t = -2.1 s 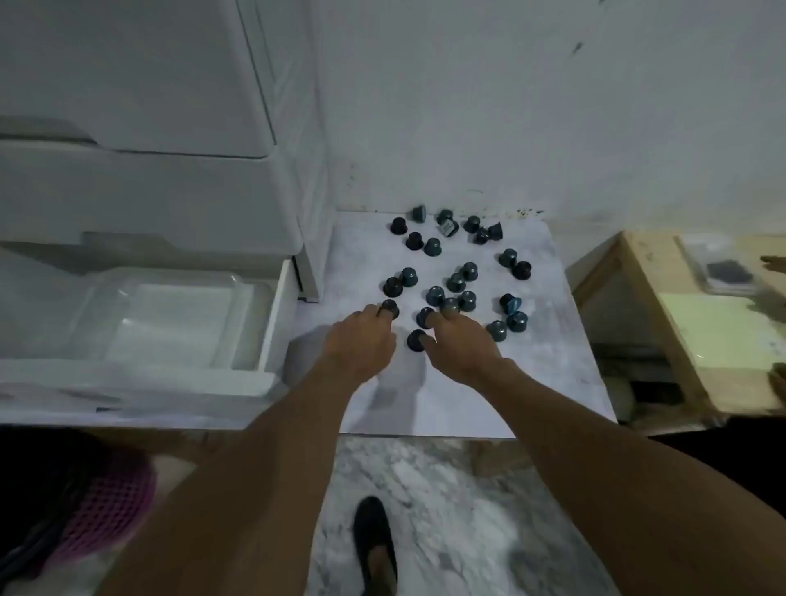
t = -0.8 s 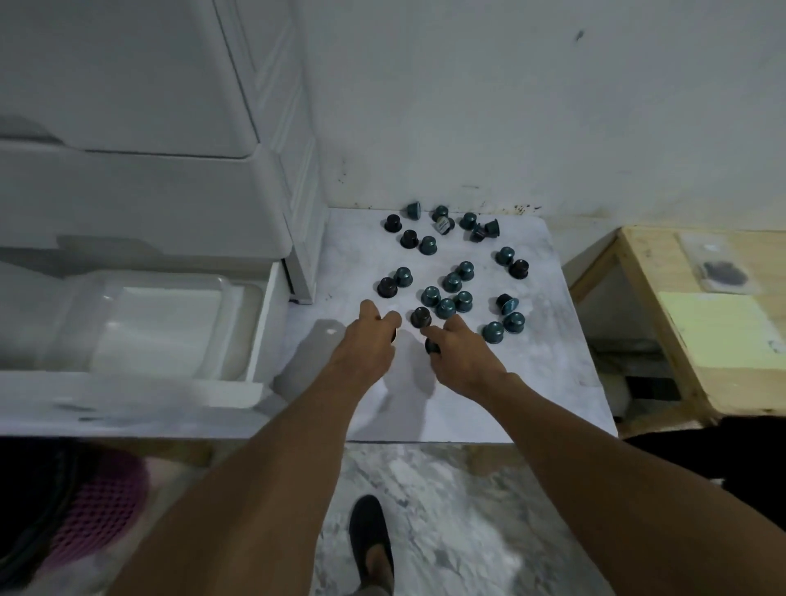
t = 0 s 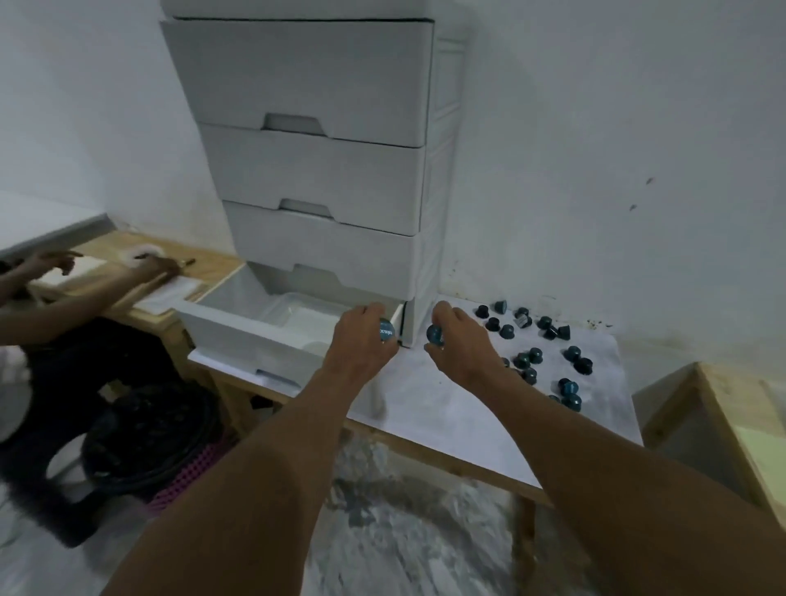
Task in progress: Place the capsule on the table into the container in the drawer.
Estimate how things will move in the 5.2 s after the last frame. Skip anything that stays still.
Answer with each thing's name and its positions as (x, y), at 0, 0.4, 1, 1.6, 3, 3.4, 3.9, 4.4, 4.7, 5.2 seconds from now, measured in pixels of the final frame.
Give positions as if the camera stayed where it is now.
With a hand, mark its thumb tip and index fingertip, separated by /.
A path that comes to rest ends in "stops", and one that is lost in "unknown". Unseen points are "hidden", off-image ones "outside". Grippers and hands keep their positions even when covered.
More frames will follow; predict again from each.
dark capsule with blue lid: (386, 329) (282, 294) (265, 290) (271, 310) (253, 326) (252, 326) (250, 323) hidden hidden hidden
teal capsule with blue lid: (435, 334) (323, 298) (297, 300) (303, 314) (264, 327) (264, 328) (264, 327) hidden hidden hidden
left hand: (394, 337)/(383, 316) (290, 301)/(285, 288) (270, 302)/(275, 287) (269, 323)/(281, 320) (262, 331)/(269, 328) (261, 332)/(267, 328) (269, 292)/(273, 286) (285, 300)/(293, 283) (329, 325)/(339, 307) (465, 358)/(470, 348)
right hand: (427, 344)/(436, 326) (323, 308)/(324, 289) (303, 311)/(301, 300) (301, 326)/(307, 318) (283, 340)/(280, 337) (280, 339)/(280, 338) (307, 303)/(319, 299) (317, 313)/(339, 307) (364, 340)/(390, 333) (512, 389)/(530, 382)

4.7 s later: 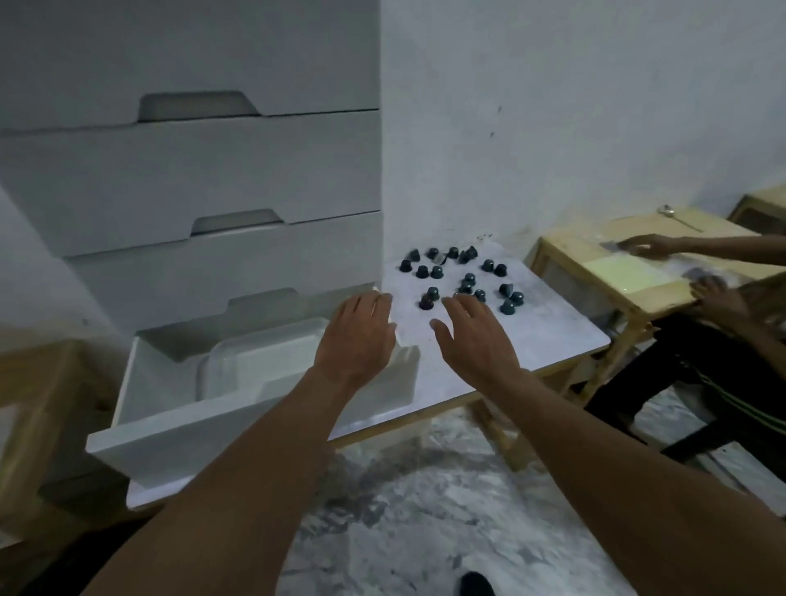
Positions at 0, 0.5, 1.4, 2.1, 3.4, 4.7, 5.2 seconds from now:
teal capsule with blue lid: (507, 307) (507, 307) (512, 305) (507, 302) (389, 314) (263, 359) (277, 376)
teal capsule with white lid: (517, 299) (517, 299) (518, 291) (526, 294) (424, 287) (293, 348) (303, 366)
left hand: (386, 330)/(382, 306) (501, 294)/(494, 284) (512, 291)/(508, 289) (509, 298)/(512, 283) (409, 316)/(384, 301) (267, 366)/(268, 355) (279, 380)/(284, 368)
right hand: (437, 321)/(447, 303) (546, 297)/(545, 287) (519, 289)/(513, 288) (526, 291)/(517, 288) (427, 303)/(415, 288) (289, 357)/(287, 349) (302, 365)/(297, 361)

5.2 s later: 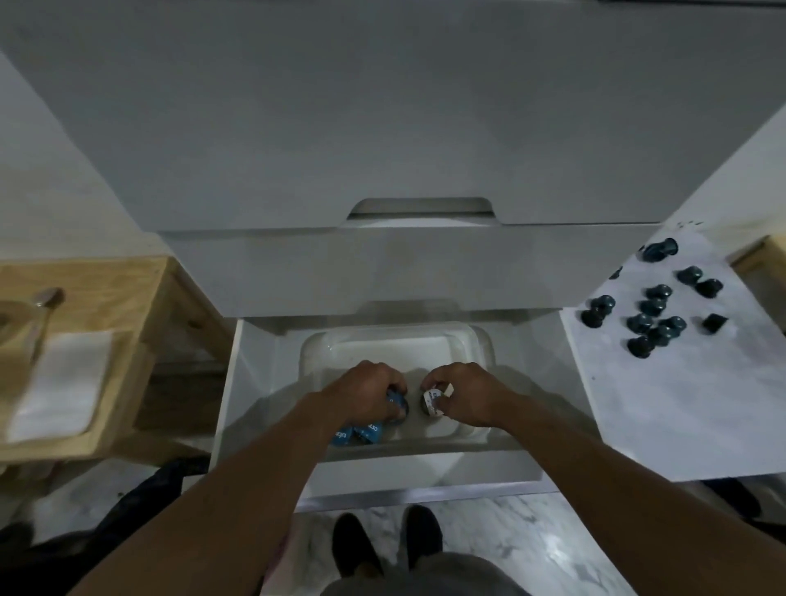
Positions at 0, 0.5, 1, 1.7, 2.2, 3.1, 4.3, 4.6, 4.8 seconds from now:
teal capsule with blue lid: (397, 403) (396, 427) stops
teal capsule with white lid: (434, 401) (425, 423) stops
black capsule with blue lid: (640, 347) (640, 347) (640, 347) (640, 347) (640, 347) (640, 347) (655, 334) (713, 347) (732, 357)
teal capsule with white lid: (660, 335) (660, 335) (660, 335) (660, 335) (660, 335) (660, 335) (701, 338) (766, 341) outside
left hand: (402, 416)/(406, 392) (400, 425)/(404, 414) (394, 408)/(394, 395) (460, 379)/(456, 356) (706, 385)/(699, 363) (686, 369)/(693, 362) (666, 338)/(656, 323) (726, 356)/(716, 340) (753, 355)/(725, 343)
right hand: (432, 400)/(423, 386) (432, 418)/(420, 410) (423, 404)/(420, 391) (585, 372)/(588, 344) outside (744, 346)/(727, 329) (714, 342)/(695, 332) (766, 349)/(758, 332) (771, 348)/(784, 336)

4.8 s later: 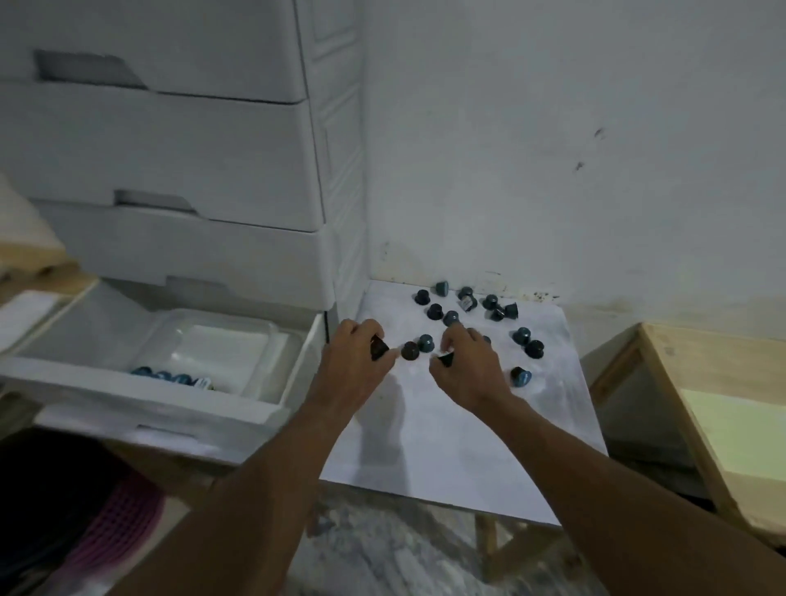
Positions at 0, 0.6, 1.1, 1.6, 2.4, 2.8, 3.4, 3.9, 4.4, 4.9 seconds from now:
black capsule with blue lid: (378, 348) (157, 354) (160, 334) (209, 348) (226, 377) (220, 390) stops
teal capsule with white lid: (446, 359) (254, 349) (233, 339) (245, 358) (240, 377) (236, 392) stops
left hand: (397, 350)/(381, 338) (166, 354)/(157, 328) (167, 339)/(165, 317) (210, 357)/(217, 341) (219, 378)/(236, 372) (217, 385)/(237, 378) (207, 342)/(212, 334) (228, 345)/(237, 336) (350, 368)/(356, 354) (414, 353)/(413, 345)
right hand: (435, 356)/(445, 348) (244, 360)/(247, 343) (218, 347)/(221, 327) (237, 365)/(233, 348) (238, 372)/(240, 373) (239, 378)/(241, 379) (240, 341)/(245, 340) (305, 370)/(310, 371) (422, 396)/(438, 377) (483, 365)/(478, 350)

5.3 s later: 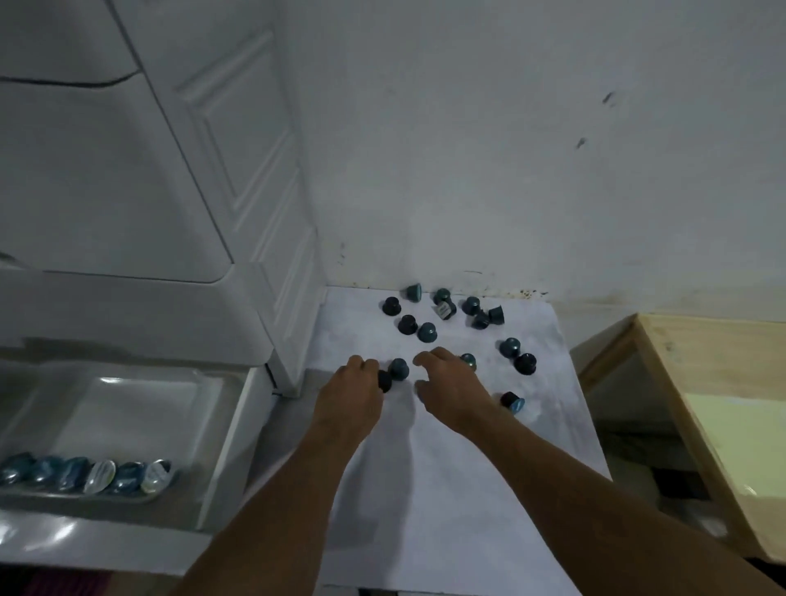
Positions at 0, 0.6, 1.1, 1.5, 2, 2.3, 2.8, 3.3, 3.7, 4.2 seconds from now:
black capsule with blue lid: (383, 381) (375, 362) (375, 356) (383, 358) (360, 423) (267, 509) outside outside outside (17, 417)
teal capsule with white lid: (398, 369) (400, 360) (410, 354) (422, 355) (415, 402) (343, 434) (82, 482) (26, 444) (85, 400) (102, 414)
left hand: (373, 380)/(373, 370) (376, 357)/(373, 351) (375, 359)/(377, 349) (392, 358)/(382, 347) (384, 415)/(355, 416) (291, 479)/(256, 496) outside outside outside/(2, 389) (37, 422)/(55, 396)
right hand: (421, 381)/(418, 361) (404, 354)/(403, 354) (410, 357)/(404, 340) (419, 355)/(421, 342) (416, 408)/(425, 399) (342, 443)/(355, 436) (62, 517)/(59, 463) (6, 473)/(1, 433) (72, 412)/(72, 388) (89, 428)/(98, 398)

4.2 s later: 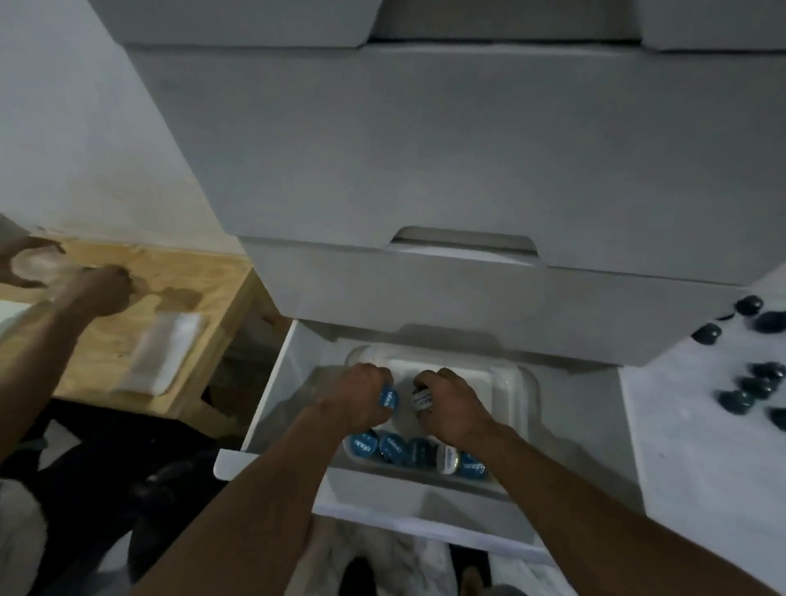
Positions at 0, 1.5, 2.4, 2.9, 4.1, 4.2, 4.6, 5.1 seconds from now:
black capsule with blue lid: (388, 398) (373, 414) (364, 411) stops
teal capsule with white lid: (422, 398) (394, 420) (386, 414) stops
teal capsule with blue lid: (736, 401) (736, 401) (736, 401) (736, 401) (753, 393) (752, 393) (771, 399) outside
teal capsule with blue lid: (780, 418) (780, 418) (780, 418) (780, 418) (780, 418) (777, 417) outside outside
left hand: (394, 403)/(390, 377) (369, 415)/(375, 398) (638, 436)/(640, 410) outside (751, 401)/(746, 397) (750, 395)/(747, 392) (781, 404)/(776, 386) outside
right hand: (423, 412)/(416, 382) (401, 417)/(402, 404) (723, 455)/(736, 444) outside outside/(781, 406) outside/(780, 405) outside outside

